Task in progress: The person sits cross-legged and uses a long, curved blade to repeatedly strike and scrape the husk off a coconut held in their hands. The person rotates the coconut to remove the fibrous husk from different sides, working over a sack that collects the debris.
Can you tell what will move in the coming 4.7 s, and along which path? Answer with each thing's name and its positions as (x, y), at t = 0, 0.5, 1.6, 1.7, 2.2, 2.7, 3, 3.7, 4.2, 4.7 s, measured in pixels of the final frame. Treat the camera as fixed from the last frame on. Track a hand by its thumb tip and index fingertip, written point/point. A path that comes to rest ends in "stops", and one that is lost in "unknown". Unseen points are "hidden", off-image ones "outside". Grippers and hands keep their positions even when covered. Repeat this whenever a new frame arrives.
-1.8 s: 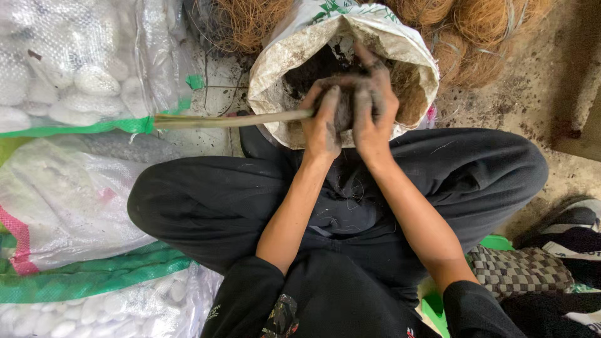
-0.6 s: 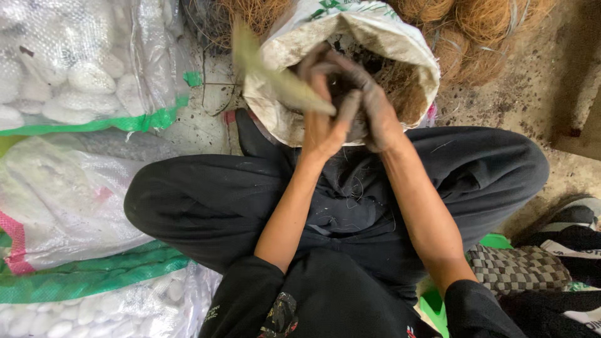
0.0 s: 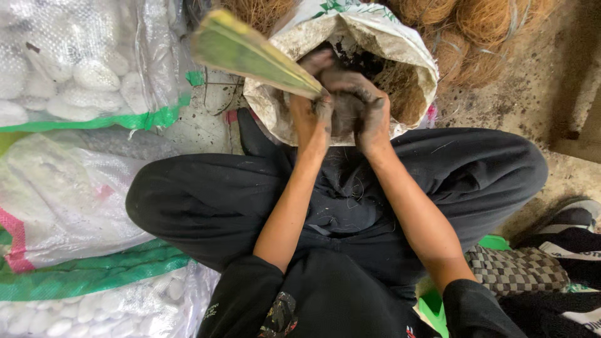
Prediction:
left hand: (332, 96)/(326, 62) (341, 96)/(342, 86) (330, 93)/(346, 86) (328, 101)/(346, 78) (330, 83)/(339, 64) (339, 97)/(346, 92) (335, 97)/(352, 77) (327, 91)/(345, 82) (331, 95)/(339, 77) (318, 83)/(339, 70)
right hand: (373, 107)/(331, 92) (404, 89)/(359, 48) (414, 84)/(363, 42) (376, 79)/(344, 59) (355, 90)/(341, 80) (373, 84)/(357, 54) (385, 68)/(345, 55) (376, 93)/(350, 69) (378, 81)/(344, 67) (341, 108)/(336, 95)

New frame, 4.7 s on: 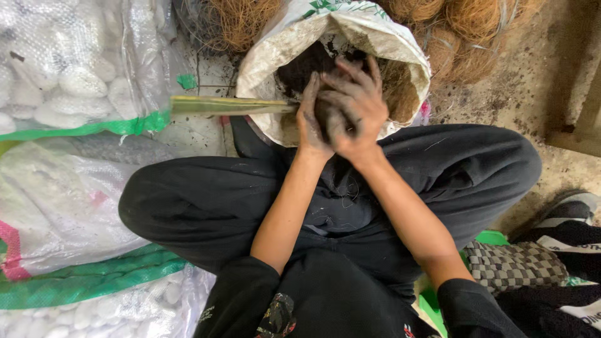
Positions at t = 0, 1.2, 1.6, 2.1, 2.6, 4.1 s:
soil ball with a long green leaf: (331, 111) (330, 112) (341, 115) (333, 112) (343, 116) (335, 112)
left hand: (311, 83)/(332, 69) (315, 88)/(328, 89) (320, 98)/(312, 67) (311, 79)/(338, 76) (328, 100)/(330, 85) (314, 88)/(333, 65)
right hand: (334, 108)/(328, 95) (327, 122)/(331, 74) (356, 99)/(330, 82) (325, 118)/(327, 92) (371, 91)/(336, 72) (357, 101)/(339, 81)

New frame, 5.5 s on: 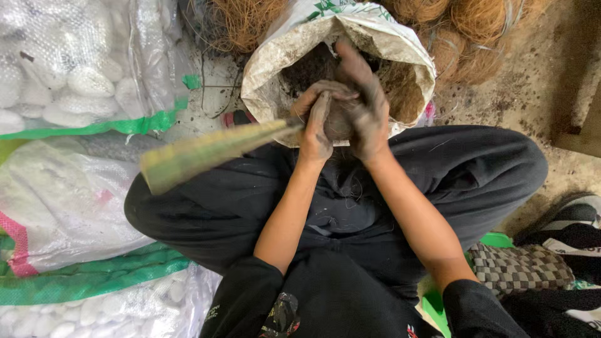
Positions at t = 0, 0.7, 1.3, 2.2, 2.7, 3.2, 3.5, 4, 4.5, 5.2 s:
left hand: (320, 102)/(340, 95) (337, 102)/(336, 76) (329, 103)/(341, 67) (338, 116)/(336, 82) (316, 88)/(339, 69) (326, 115)/(326, 81) (324, 100)/(310, 66) (346, 109)/(356, 100) (316, 87)/(341, 76) (318, 99)/(306, 64)
right hand: (351, 102)/(341, 72) (360, 102)/(342, 85) (354, 107)/(332, 89) (374, 102)/(331, 79) (340, 118)/(334, 103) (355, 100)/(331, 92) (350, 106)/(337, 104) (381, 85)/(350, 56) (356, 103)/(340, 89) (347, 103)/(335, 105)

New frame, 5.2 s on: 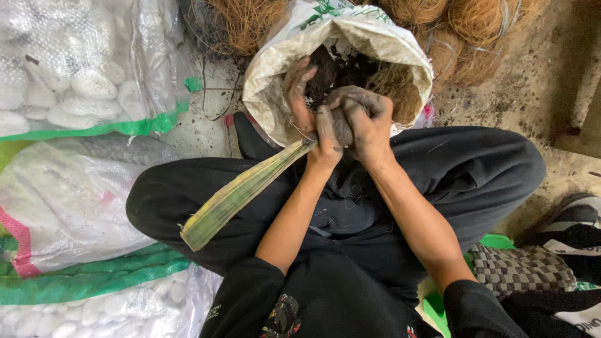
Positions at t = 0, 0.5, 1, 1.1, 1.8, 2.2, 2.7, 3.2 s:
soil ball with a long green leaf: (340, 125) (341, 121) (336, 122) (340, 124) (347, 134) (299, 122) (302, 113) (313, 102)
left hand: (318, 100)/(306, 66) (326, 104)/(340, 99) (318, 98)/(333, 80) (318, 99)/(336, 89) (333, 116)/(316, 69) (289, 95)/(309, 102) (298, 86)/(296, 67) (316, 99)/(315, 75)
right hand: (346, 104)/(334, 106) (365, 110)/(348, 65) (331, 130)/(333, 107) (339, 131)/(340, 96) (346, 123)/(337, 113) (376, 78)/(359, 78) (345, 116)/(336, 91) (358, 113)/(343, 62)

